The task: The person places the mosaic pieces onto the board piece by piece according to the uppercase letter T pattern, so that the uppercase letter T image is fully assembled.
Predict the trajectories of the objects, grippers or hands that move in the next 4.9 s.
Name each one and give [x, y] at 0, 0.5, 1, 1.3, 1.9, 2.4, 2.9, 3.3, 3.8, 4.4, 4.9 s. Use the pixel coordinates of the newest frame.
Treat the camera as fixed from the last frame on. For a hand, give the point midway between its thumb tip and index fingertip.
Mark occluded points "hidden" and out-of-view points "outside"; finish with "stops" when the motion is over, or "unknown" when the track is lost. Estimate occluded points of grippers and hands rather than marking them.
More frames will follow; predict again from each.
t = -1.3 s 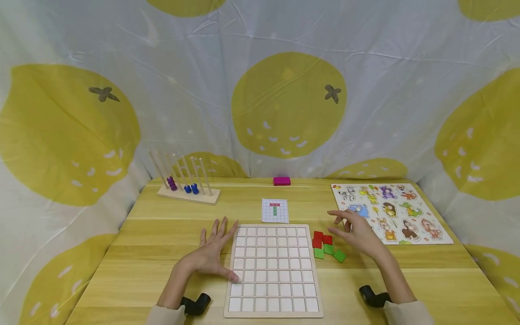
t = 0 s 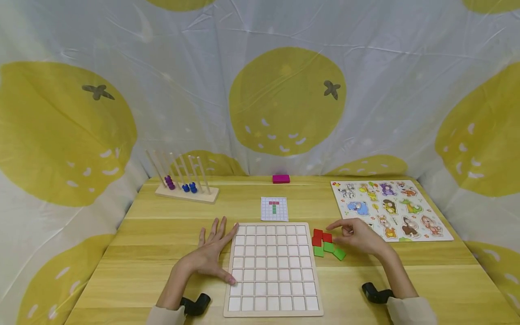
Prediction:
red square mosaic tile: [327, 237] [327, 237] [326, 238] [325, 238] [326, 236] [326, 236] [317, 233] [294, 235] [283, 239] stops
right hand: [326, 237] [326, 239] [322, 240] [322, 241] [322, 238] [323, 238] [313, 235] [290, 238] [277, 242] stops

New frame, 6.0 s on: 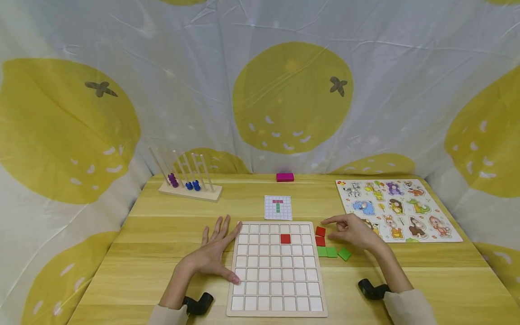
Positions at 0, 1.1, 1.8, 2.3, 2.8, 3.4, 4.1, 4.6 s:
red square mosaic tile: [320, 231] [320, 232] [320, 230] [322, 229] [323, 227] [296, 230] [276, 237] [275, 238]
right hand: [320, 232] [318, 233] [317, 232] [319, 232] [319, 230] [292, 233] [271, 241] [270, 243]

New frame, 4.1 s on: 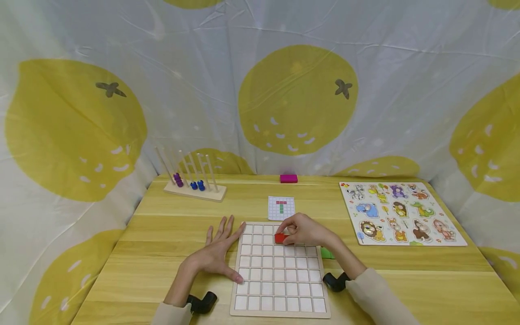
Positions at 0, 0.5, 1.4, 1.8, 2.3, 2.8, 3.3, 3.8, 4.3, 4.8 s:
right hand: [275, 241] [274, 243] [274, 241] [275, 239] [274, 241] [282, 236] [313, 230] [321, 241] stops

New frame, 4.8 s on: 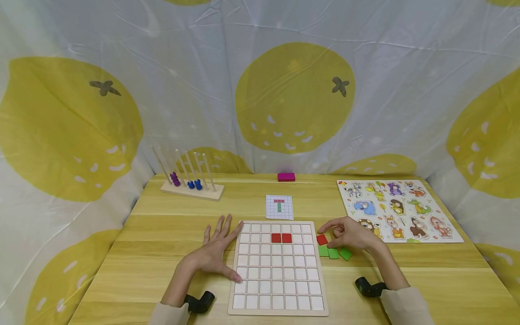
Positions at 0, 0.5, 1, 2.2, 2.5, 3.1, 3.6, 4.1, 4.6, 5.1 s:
red square mosaic tile: [322, 239] [322, 239] [322, 239] [277, 235] [269, 236] stops
right hand: [319, 242] [319, 241] [320, 241] [273, 238] [265, 241] [262, 241] [262, 241] [261, 241] [273, 235] [312, 237]

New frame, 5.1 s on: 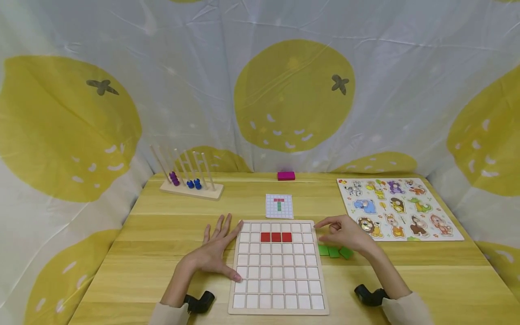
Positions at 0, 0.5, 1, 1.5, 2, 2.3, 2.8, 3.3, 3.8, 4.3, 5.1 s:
green square mosaic tile: [323, 250] [323, 250] [324, 250] [323, 250] [323, 248] [326, 241] [301, 236] [278, 244] stops
right hand: [312, 236] [319, 250] [319, 253] [318, 252] [318, 251] [320, 245] [296, 240] [272, 249] stops

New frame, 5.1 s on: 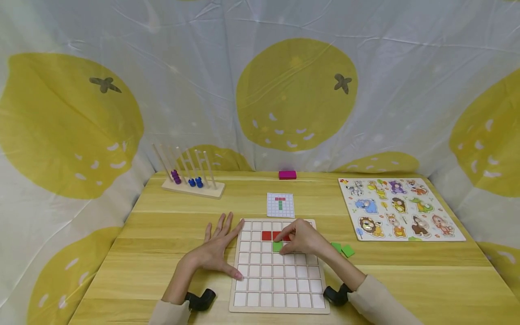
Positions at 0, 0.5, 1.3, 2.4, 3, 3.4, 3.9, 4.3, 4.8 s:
green square mosaic tile: [336, 247] [336, 247] [336, 247] [336, 247] [335, 246] [331, 245] [304, 245] [283, 254] [280, 257]
right hand: [273, 249] [297, 237] [331, 248] [331, 251] [331, 250] [328, 247] [301, 248] [280, 257] [276, 262]

